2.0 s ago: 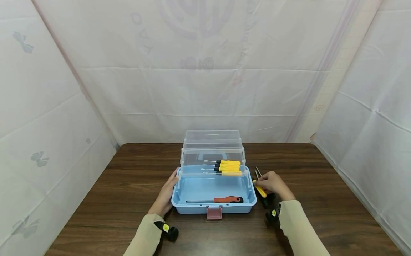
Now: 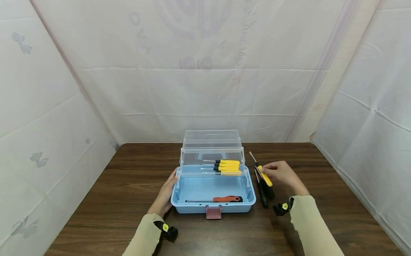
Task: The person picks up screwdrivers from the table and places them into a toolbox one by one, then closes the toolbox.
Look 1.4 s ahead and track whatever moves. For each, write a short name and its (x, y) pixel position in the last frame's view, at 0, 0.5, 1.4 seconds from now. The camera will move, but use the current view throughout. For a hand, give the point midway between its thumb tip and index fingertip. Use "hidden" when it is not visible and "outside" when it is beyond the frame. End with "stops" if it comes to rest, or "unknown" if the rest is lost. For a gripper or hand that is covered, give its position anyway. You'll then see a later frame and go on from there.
yellow-handled screwdriver: (261, 170) (259, 164) (247, 157)
right hand: (257, 171) (255, 165) (244, 159)

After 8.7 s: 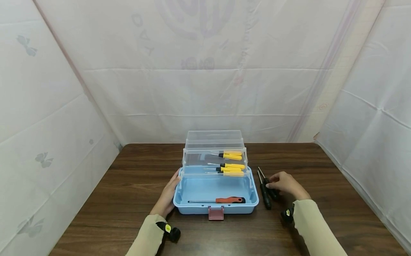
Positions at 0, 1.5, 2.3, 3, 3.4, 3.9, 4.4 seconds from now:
black-handled screwdriver: (268, 183) (267, 184) (268, 182) (267, 174) (266, 169) (264, 163) (260, 158)
right hand: (265, 185) (265, 187) (266, 184) (265, 178) (263, 173) (261, 167) (258, 162)

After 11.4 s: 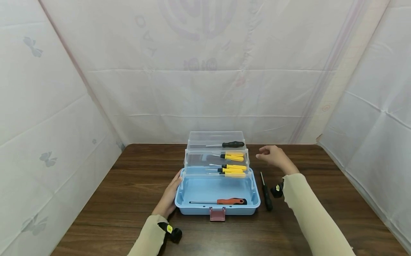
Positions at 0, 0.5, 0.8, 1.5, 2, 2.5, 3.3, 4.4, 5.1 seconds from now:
black-handled screwdriver: (265, 191) (265, 191) (265, 191) (265, 191) (265, 191) (265, 191) (267, 189) (270, 172) (265, 157)

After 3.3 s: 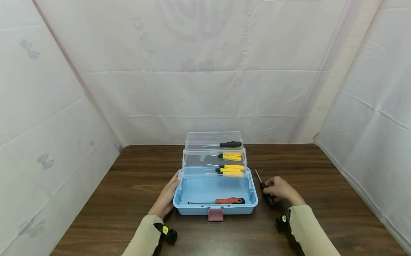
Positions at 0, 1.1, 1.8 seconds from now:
black-handled screwdriver: (265, 188) (267, 171) (262, 156)
right hand: (261, 190) (263, 173) (259, 160)

